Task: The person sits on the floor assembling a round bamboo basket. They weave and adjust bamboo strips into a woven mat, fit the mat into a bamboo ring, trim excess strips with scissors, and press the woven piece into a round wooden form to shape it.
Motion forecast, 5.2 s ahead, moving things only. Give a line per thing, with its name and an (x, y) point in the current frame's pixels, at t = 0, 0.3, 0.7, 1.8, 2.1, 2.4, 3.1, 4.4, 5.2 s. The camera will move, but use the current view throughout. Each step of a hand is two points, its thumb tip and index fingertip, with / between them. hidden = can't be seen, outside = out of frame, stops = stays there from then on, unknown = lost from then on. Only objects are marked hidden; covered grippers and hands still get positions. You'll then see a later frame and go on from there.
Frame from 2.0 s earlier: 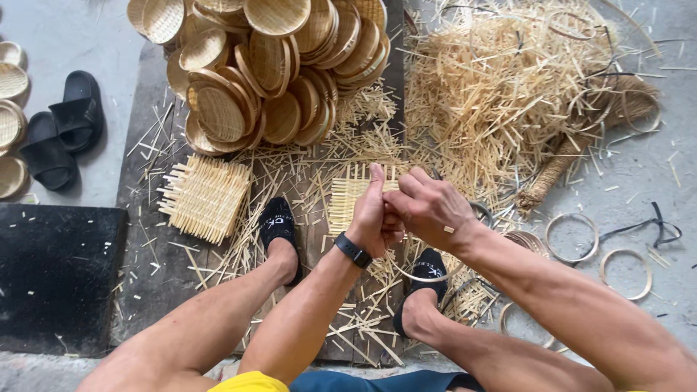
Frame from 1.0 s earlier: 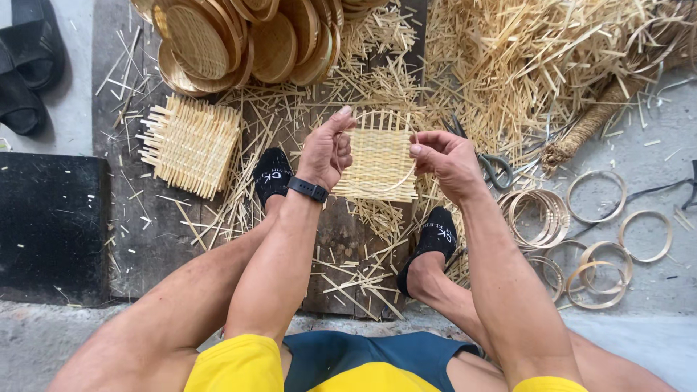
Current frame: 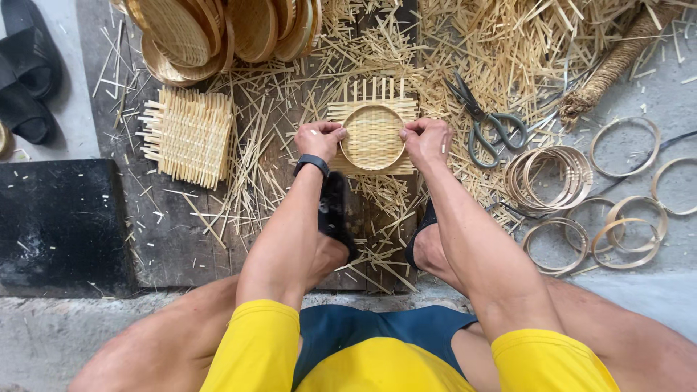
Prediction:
thin bamboo ring: (372, 137) (375, 137) (375, 134) (384, 139) (382, 142) (379, 143) (366, 149) (387, 127) (389, 137)
woven bamboo mat: (372, 133) (372, 133) (372, 133) (375, 121) (374, 120) (378, 127) (379, 138) (414, 95) (401, 111)
large metal scissors: (484, 120) (484, 120) (484, 120) (484, 120) (484, 120) (484, 120) (484, 120) (483, 144) (445, 151)
left hand: (347, 127)/(340, 122) (350, 126)/(347, 121) (348, 125)/(344, 121) (388, 97)/(386, 101) (390, 97)/(381, 107) (389, 99)/(377, 92) (348, 117)/(348, 121) (376, 152)/(388, 110) (396, 161)/(389, 117)
right hand: (404, 131)/(405, 127) (402, 130)/(404, 125) (401, 127)/(406, 122) (414, 135)/(414, 144) (402, 117)/(410, 132) (392, 94)/(402, 95) (356, 108)/(370, 116) (470, 163)/(477, 154) (447, 168)/(472, 152)

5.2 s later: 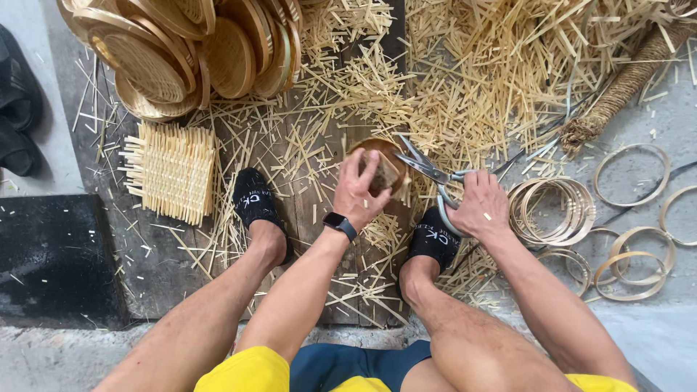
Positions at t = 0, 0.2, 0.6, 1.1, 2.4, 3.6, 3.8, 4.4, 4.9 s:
large metal scissors: (438, 179) (439, 169) (435, 164) (434, 160) (434, 157) (430, 158) (427, 159) (424, 158) (429, 152)
left hand: (386, 191)/(376, 149) (384, 193)/(380, 150) (373, 193)/(385, 153) (375, 183)/(366, 144) (386, 192)/(385, 157) (365, 186)/(382, 154) (359, 184)/(388, 155) (366, 194)/(386, 164) (368, 198)/(388, 168)
right hand: (439, 198)/(465, 182) (462, 175)/(471, 170) (455, 167)/(464, 164) (450, 166)/(463, 164) (445, 173)/(464, 153) (445, 174)/(466, 157) (453, 166)/(461, 163) (450, 170)/(462, 166) (449, 162)/(464, 167)

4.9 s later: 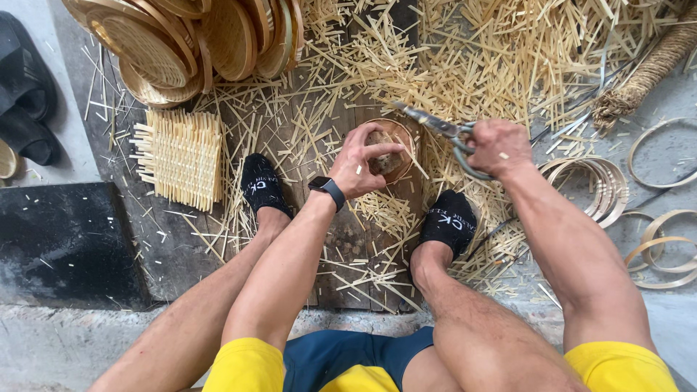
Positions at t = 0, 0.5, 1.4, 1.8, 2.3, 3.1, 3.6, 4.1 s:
thin bamboo ring: (383, 150) (392, 148) (388, 166) (388, 166) (379, 166) (395, 156) (391, 147) outside
woven bamboo mat: (384, 150) (392, 147) (388, 166) (388, 166) (379, 166) (396, 152) (391, 145) outside
large metal scissors: (446, 131) (506, 112) stops
round wooden form with block handle: (383, 150) (388, 169) (388, 165) (388, 163) (388, 170) (397, 162) (391, 155) (447, 155)
left hand: (380, 182)/(401, 149) (387, 140)/(388, 126) (364, 173)/(372, 178) (367, 180)/(367, 168) (363, 170)/(353, 148) (386, 133)/(380, 131) (372, 119)/(373, 128) outside
right hand: (468, 141)/(484, 146) (418, 164)/(422, 150) (413, 175)/(417, 178) (412, 178)/(414, 178) (418, 169)/(423, 158) (384, 179)/(404, 162) (382, 171)/(399, 155) (449, 162)/(439, 156)

